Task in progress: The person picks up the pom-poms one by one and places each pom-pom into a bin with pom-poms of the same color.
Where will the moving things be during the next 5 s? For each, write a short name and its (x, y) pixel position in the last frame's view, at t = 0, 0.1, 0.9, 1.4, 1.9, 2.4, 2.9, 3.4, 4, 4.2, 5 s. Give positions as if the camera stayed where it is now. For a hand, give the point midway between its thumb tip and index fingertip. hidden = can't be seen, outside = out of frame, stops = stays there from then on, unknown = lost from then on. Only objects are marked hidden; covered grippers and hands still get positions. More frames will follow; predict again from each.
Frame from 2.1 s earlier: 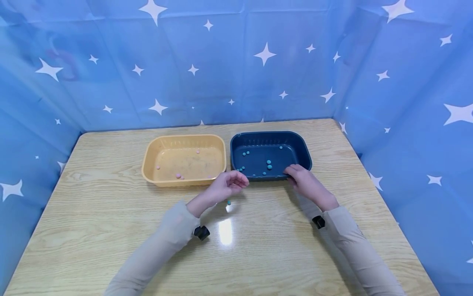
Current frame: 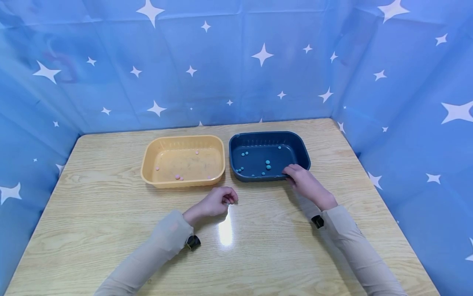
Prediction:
small teal pom-pom: (228, 203) (228, 203) (227, 202) (236, 193) (245, 181) (254, 161) (261, 150) (262, 146) hidden hidden (251, 165)
left hand: (235, 204) (235, 205) (234, 204) (243, 195) (255, 180) (263, 160) (270, 150) (270, 146) (272, 142) (273, 141) (269, 139)

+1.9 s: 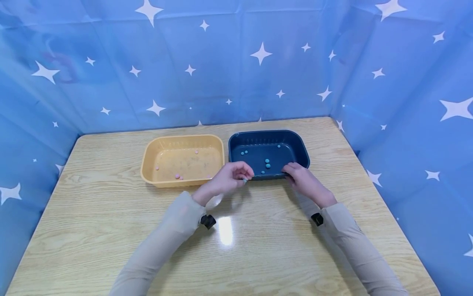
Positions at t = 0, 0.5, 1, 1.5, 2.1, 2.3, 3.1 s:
small teal pom-pom: (245, 179) (253, 160) (261, 149) (261, 145) hidden hidden (250, 164)
left hand: (254, 179) (262, 159) (269, 149) (269, 145) (271, 140) (272, 140) (268, 138)

